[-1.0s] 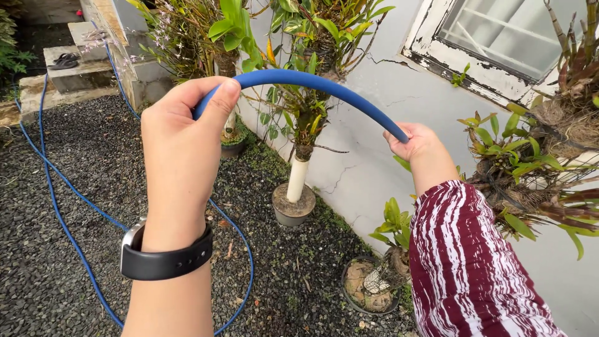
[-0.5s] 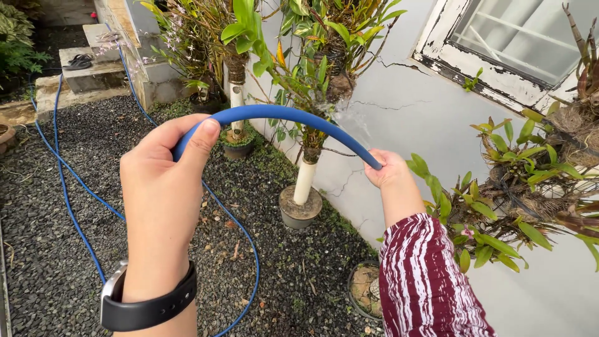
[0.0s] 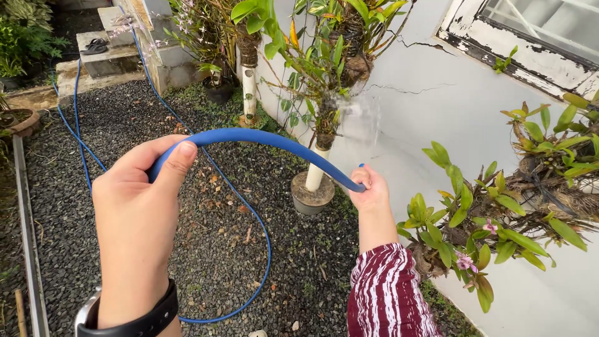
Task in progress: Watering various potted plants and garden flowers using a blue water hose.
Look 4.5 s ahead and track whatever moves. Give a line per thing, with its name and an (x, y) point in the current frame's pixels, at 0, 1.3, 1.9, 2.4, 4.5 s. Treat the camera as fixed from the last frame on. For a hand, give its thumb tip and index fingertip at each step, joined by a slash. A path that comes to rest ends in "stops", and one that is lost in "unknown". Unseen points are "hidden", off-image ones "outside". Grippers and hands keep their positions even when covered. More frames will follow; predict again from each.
blue water hose: (264, 138) (263, 91) (249, 49) (287, 26) (474, 253)
left hand: (191, 148)/(188, 142) (171, 118)/(167, 110) (159, 82)/(153, 78) (197, 68)/(191, 60) unknown
right hand: (366, 165)/(369, 175) (401, 68)/(409, 77) (397, 10)/(403, 18) outside (462, 189)/(468, 196)

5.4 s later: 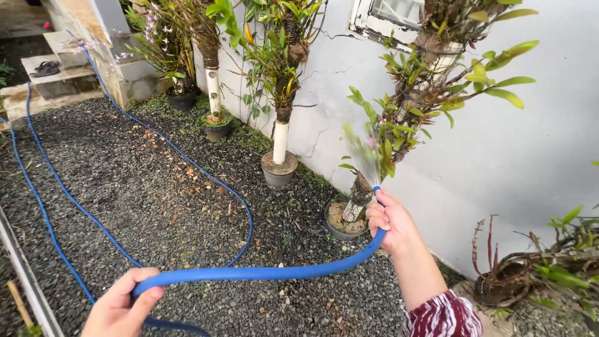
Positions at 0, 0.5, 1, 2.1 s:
blue water hose: (271, 273) (207, 311) outside (34, 315)
left hand: (157, 291)/(159, 279) outside outside outside
right hand: (379, 191)/(382, 192) (291, 199)/(297, 208) (119, 247)/(125, 248) (96, 235)/(106, 230)

